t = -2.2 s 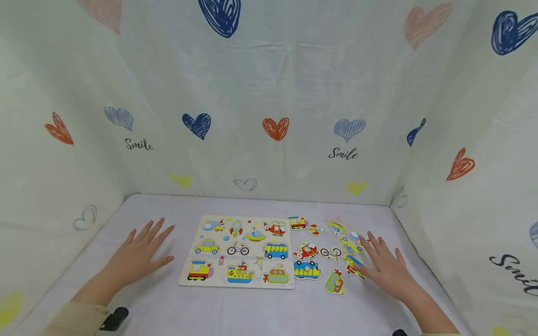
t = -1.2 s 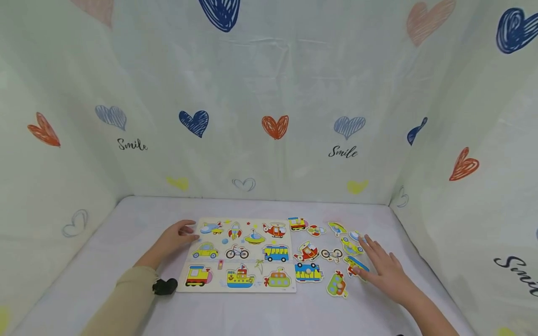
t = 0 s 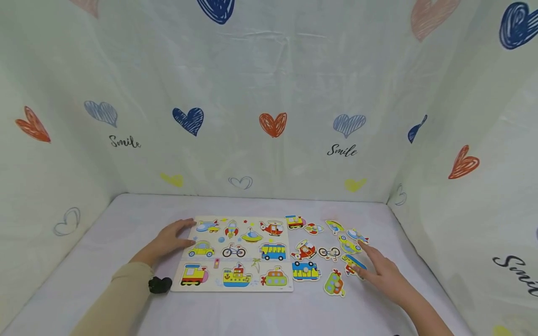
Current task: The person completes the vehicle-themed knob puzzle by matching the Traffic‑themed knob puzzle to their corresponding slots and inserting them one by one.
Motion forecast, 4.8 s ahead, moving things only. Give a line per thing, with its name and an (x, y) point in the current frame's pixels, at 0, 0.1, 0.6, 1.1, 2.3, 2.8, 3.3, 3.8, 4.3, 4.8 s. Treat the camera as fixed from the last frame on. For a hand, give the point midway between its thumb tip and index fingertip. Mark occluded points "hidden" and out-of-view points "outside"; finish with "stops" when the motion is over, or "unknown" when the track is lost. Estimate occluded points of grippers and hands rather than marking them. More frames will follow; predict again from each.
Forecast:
blue airplane puzzle piece: (354, 235) (354, 235) (354, 235) (354, 235) (355, 234) (354, 234) (354, 233) (353, 232) (352, 233) (343, 223)
right hand: (355, 256) (357, 255) (364, 247) (361, 242) (359, 237) (358, 236) (359, 236) (360, 234) (358, 234) (347, 223)

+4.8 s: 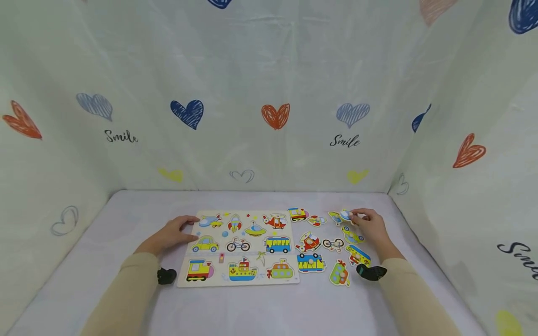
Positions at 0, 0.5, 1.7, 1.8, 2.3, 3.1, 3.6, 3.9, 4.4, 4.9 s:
blue airplane puzzle piece: (346, 216) (318, 216) (260, 219) (254, 218) (234, 219) (211, 223) (207, 222) stops
right hand: (350, 215) (319, 214) (260, 216) (254, 216) (233, 217) (210, 223) (206, 220) stops

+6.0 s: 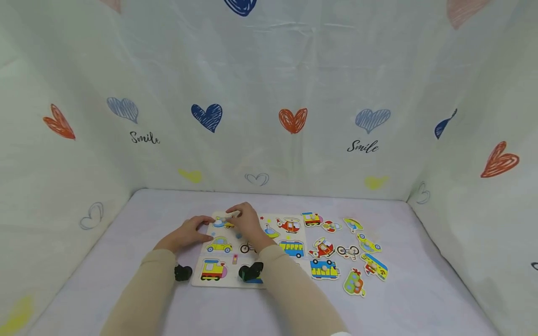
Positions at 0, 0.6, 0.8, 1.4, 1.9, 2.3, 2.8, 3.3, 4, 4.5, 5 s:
red-finned rocket puzzle piece: (330, 226) (330, 226) (330, 226) (330, 226) (329, 226) (329, 226) (329, 226) (329, 226) (329, 226) (329, 225) (316, 222)
right hand: (223, 218) (238, 222) (246, 222) (276, 220) (302, 222) (317, 224) (328, 226) (331, 226) (331, 227) (331, 225) (315, 222)

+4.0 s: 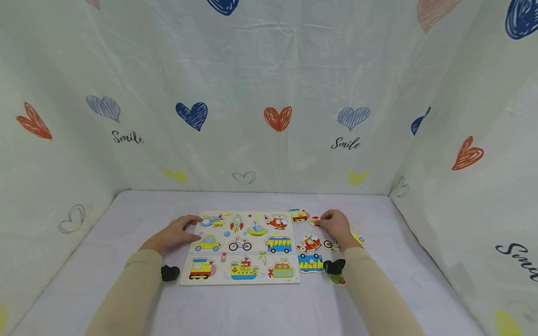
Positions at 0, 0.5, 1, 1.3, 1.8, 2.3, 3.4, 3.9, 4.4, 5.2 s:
red-finned rocket puzzle piece: (315, 221) (315, 220) (303, 218) (291, 220) (271, 222) (255, 225) (235, 223) stops
right hand: (318, 223) (317, 221) (302, 218) (290, 219) (269, 223) (252, 225) (233, 222) stops

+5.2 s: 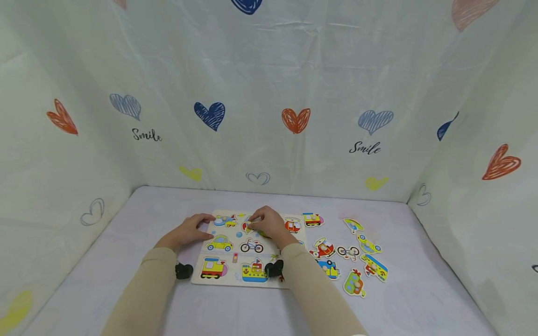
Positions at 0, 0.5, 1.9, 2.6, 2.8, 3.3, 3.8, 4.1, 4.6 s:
right hand: (244, 227) (245, 226) (263, 216) (289, 221) (300, 222) (329, 223) (348, 227) stops

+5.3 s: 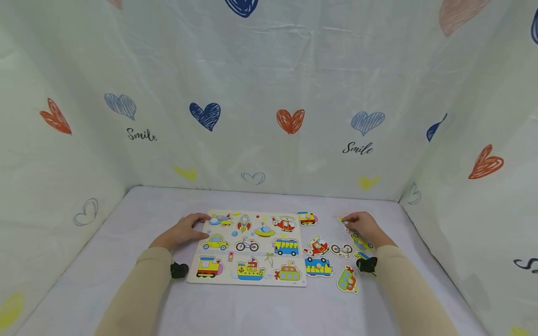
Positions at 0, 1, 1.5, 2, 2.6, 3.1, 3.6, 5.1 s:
yellow flying saucer puzzle piece: (344, 221) (318, 215) (301, 220) (285, 223) (268, 225) (261, 228) stops
right hand: (344, 224) (315, 217) (298, 220) (285, 224) (269, 227) (262, 230) stops

